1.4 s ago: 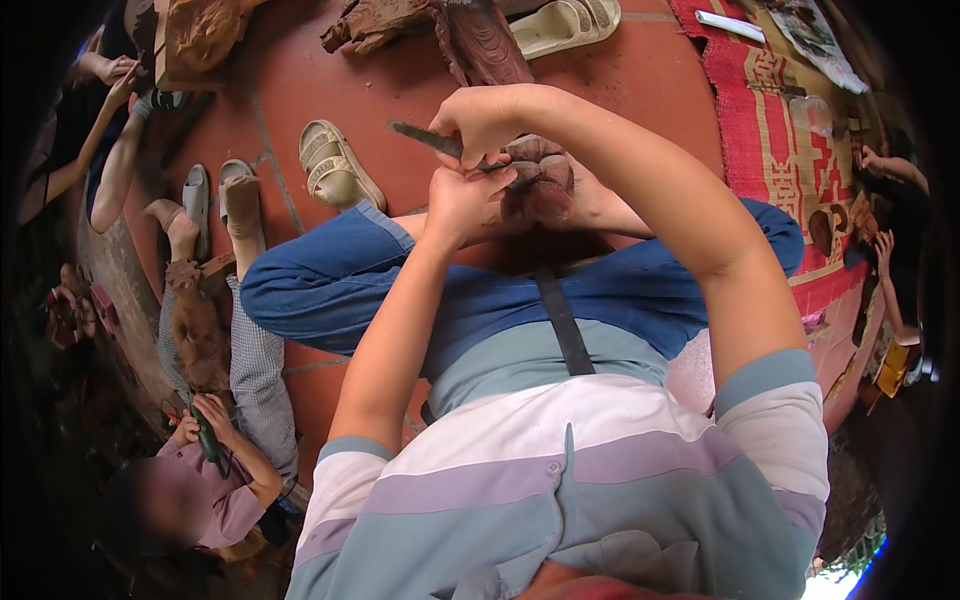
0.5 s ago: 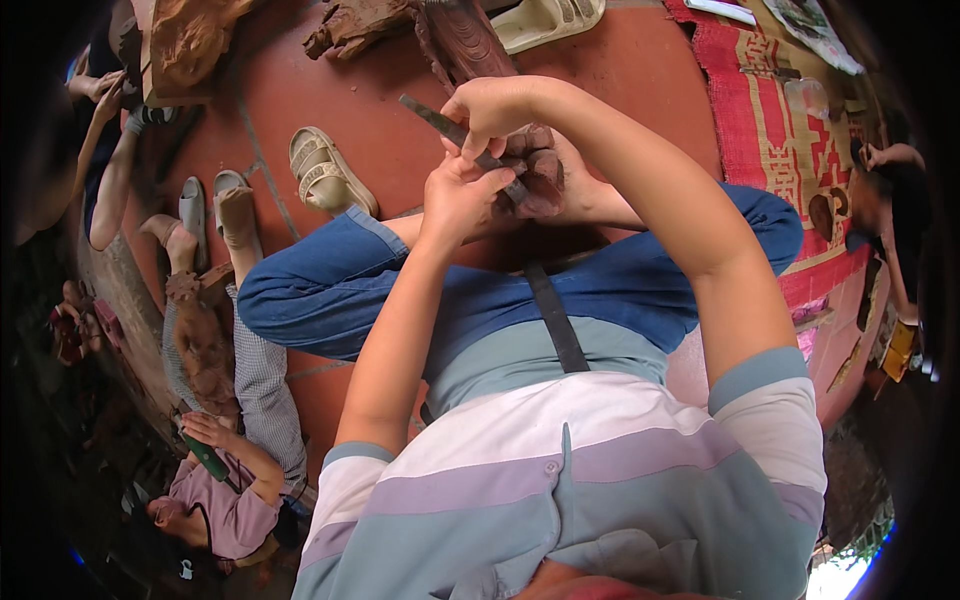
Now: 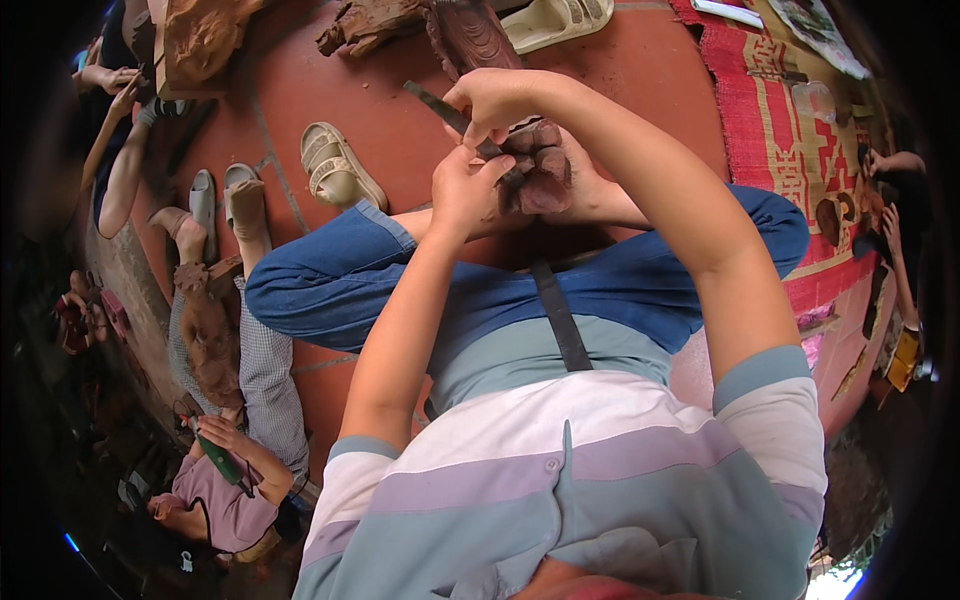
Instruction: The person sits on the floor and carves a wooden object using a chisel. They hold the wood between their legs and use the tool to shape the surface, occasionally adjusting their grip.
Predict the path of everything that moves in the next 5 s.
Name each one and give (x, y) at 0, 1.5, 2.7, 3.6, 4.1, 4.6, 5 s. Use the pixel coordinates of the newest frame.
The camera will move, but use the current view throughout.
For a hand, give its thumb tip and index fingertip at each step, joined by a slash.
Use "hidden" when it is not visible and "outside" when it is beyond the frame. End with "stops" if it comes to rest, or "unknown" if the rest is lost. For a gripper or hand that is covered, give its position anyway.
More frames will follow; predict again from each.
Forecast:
flat metal chisel: (465, 129) (476, 146) (490, 112) (495, 122) (461, 130) (439, 194) (460, 188)
left hand: (504, 162)/(499, 155) (521, 173)/(519, 165) (519, 159)/(506, 146) (517, 161)/(511, 150) (508, 163)/(499, 153) (485, 194)/(476, 152) (513, 186)/(502, 154)
right hand: (475, 152)/(462, 143) (484, 165)/(476, 155) (493, 131)/(479, 123) (465, 53)/(472, 100) (411, 78)/(439, 116) (365, 189)/(385, 185) (400, 176)/(420, 169)

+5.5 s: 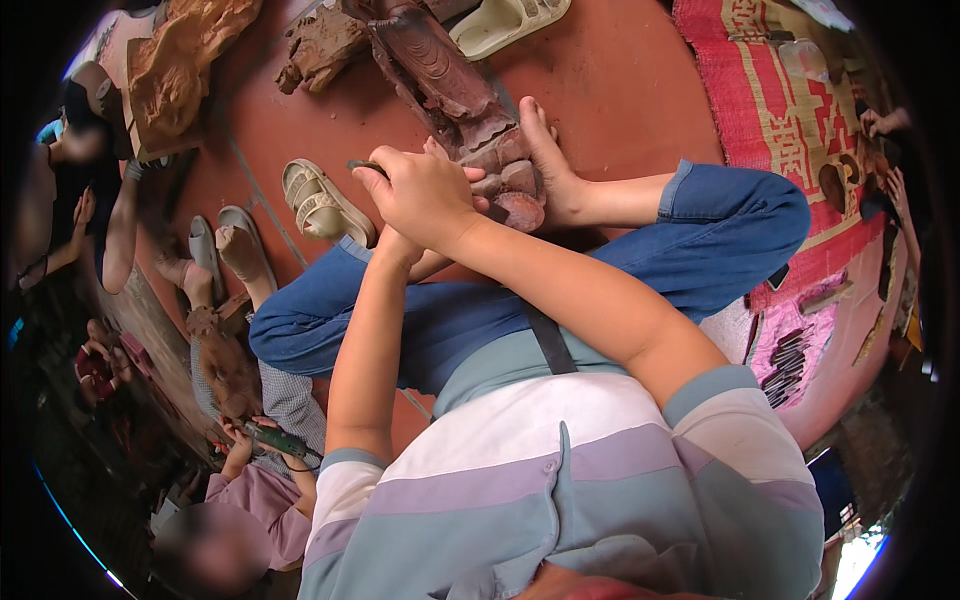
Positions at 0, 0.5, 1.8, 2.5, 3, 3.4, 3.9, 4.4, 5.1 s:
flat metal chisel: (420, 186) (427, 168) (414, 161) (291, 197) (234, 219) (246, 227) (271, 215) (547, 124) (503, 142)
left hand: (460, 182)/(468, 169) (459, 168)/(475, 167) (458, 177)/(463, 176) (282, 176)/(282, 150) (222, 207)/(220, 183) (238, 214)/(236, 188) (291, 200)/(304, 171) (539, 178)/(531, 190) (520, 165)/(527, 171)
right hand: (355, 173)/(377, 166) (370, 156)/(381, 148) (401, 144)/(393, 117) (729, 17)/outside outside unknown

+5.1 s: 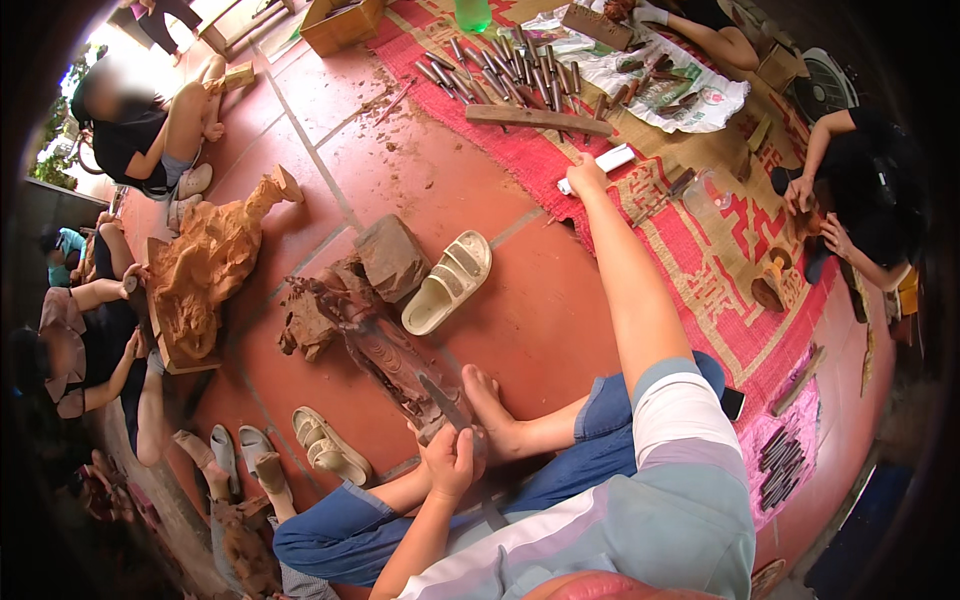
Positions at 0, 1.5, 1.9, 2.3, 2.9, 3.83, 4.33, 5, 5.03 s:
flat metal chisel: (451, 414) (481, 380) (477, 381) (475, 391) (456, 410) (260, 591) (244, 561) (221, 504) (236, 494)
long white folded paper packet: (597, 169) (202, 492) (258, 326) (381, 204) (317, 292) (231, 599) (195, 599) outside outside
left hand: (465, 430)/(472, 432) (486, 386)/(480, 385) (484, 392)/(478, 394) (481, 392)/(476, 393) (441, 402)/(441, 397) (261, 576)/(262, 572) (206, 583)/(211, 582) (226, 507)/(220, 489) (243, 501)/(240, 481)
right hand: (572, 169)/(579, 155) (236, 413)/(225, 390) (302, 257)/(300, 258) (414, 176)/(406, 178) (376, 250)/(361, 228) (279, 544)/(270, 524) (333, 451)/(322, 433) (578, 32)/(559, 40) (592, 53)/(573, 56)

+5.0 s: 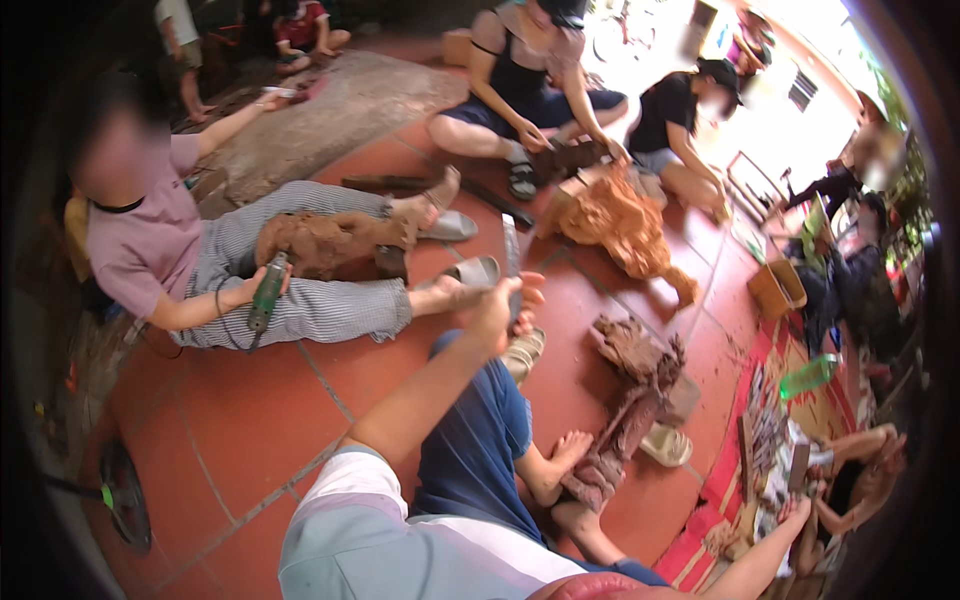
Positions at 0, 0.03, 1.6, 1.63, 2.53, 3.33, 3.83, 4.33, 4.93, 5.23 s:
flat metal chisel: (513, 273) (540, 299) (583, 461) (584, 461) (588, 440) (562, 447) (559, 440) (559, 439) (563, 441) (568, 440)
left hand: (517, 281)/(538, 279) (538, 309)/(559, 309) (581, 485)/(586, 474) (582, 482)/(586, 473) (584, 472)/(586, 466) (566, 475)/(572, 467) stops
right hand: (800, 445)/(792, 439) (794, 456)/(788, 449) (583, 477)/(579, 466) (584, 472)/(580, 461) (583, 454)/(579, 444) (568, 457)/(563, 450) (564, 453)/(560, 446) (565, 450)/(558, 446) (570, 452)/(565, 446) (571, 454)/(568, 447)

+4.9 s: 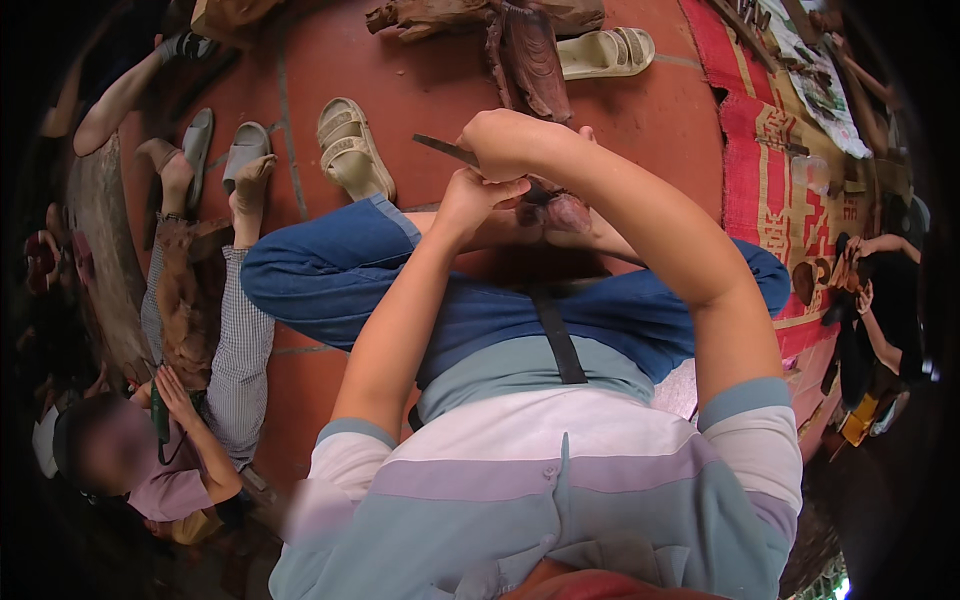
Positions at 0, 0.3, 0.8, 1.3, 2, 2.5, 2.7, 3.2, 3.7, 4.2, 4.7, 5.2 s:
flat metal chisel: (480, 163) (483, 160) (483, 177) (476, 178) (483, 165) (489, 175) (487, 151) (492, 142) (503, 157) (510, 131) (506, 147) (508, 146)
left hand: (524, 190)/(520, 180) (526, 190)/(522, 181) (529, 200)/(529, 188) (523, 198)/(519, 183) (524, 195)/(523, 184) (529, 193)/(531, 180) (530, 184)/(532, 169) (531, 179)/(531, 167) (543, 188)/(542, 173) (538, 175)/(533, 164) (537, 179)/(534, 171) (536, 183)/(531, 175)
right hand: (497, 173)/(488, 167) (498, 178)/(490, 169) (501, 187)/(491, 179) (494, 180)/(481, 173) (499, 179)/(492, 174) (504, 184)/(496, 169) (501, 174)/(493, 156) (499, 160)/(497, 149) (513, 175)/(502, 166) (514, 153)/(500, 141) (469, 87)/(475, 122) (467, 88)/(474, 121)

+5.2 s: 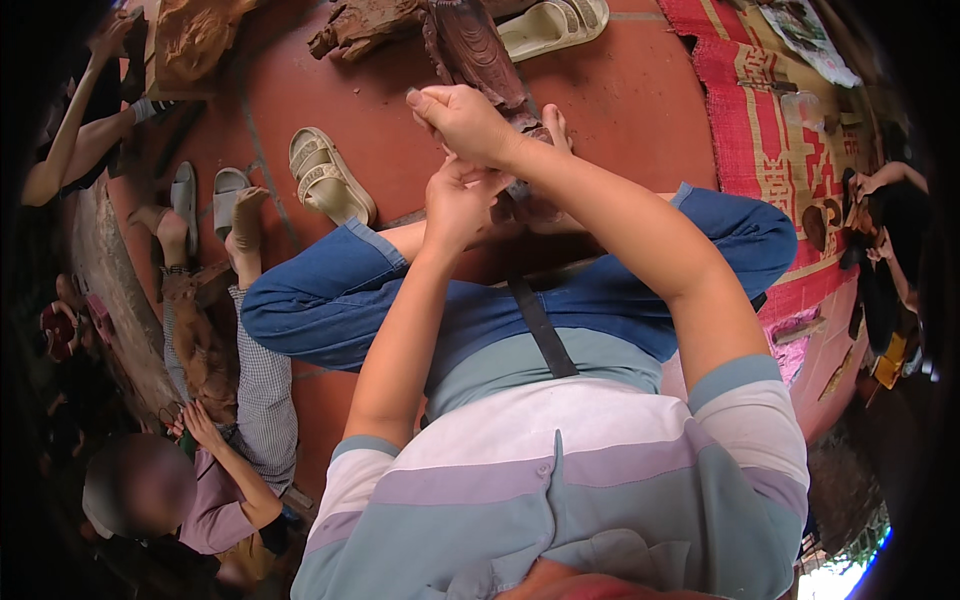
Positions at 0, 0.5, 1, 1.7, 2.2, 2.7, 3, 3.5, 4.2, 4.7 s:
flat metal chisel: (465, 147) (461, 159) (470, 135) (520, 101) (599, 139) (561, 115) (558, 116) (541, 124) (517, 119) (531, 116)
left hand: (504, 177)/(498, 169) (502, 175)/(496, 170) (503, 170)/(497, 159) (510, 150)/(507, 140) (506, 253)/(506, 215) (539, 162)/(532, 157) (538, 165)/(527, 160) (529, 173)/(520, 167) (518, 170)/(508, 170) (525, 170)/(516, 168)
right hand: (406, 101)/(425, 130) (399, 113)/(422, 143) (416, 89)/(435, 121) (512, 120)/(509, 129) (579, 150)/(573, 146) (548, 158)/(545, 143) (545, 159)/(542, 148) (534, 164)/(531, 153) (522, 162)/(513, 148) (529, 158)/(525, 147)

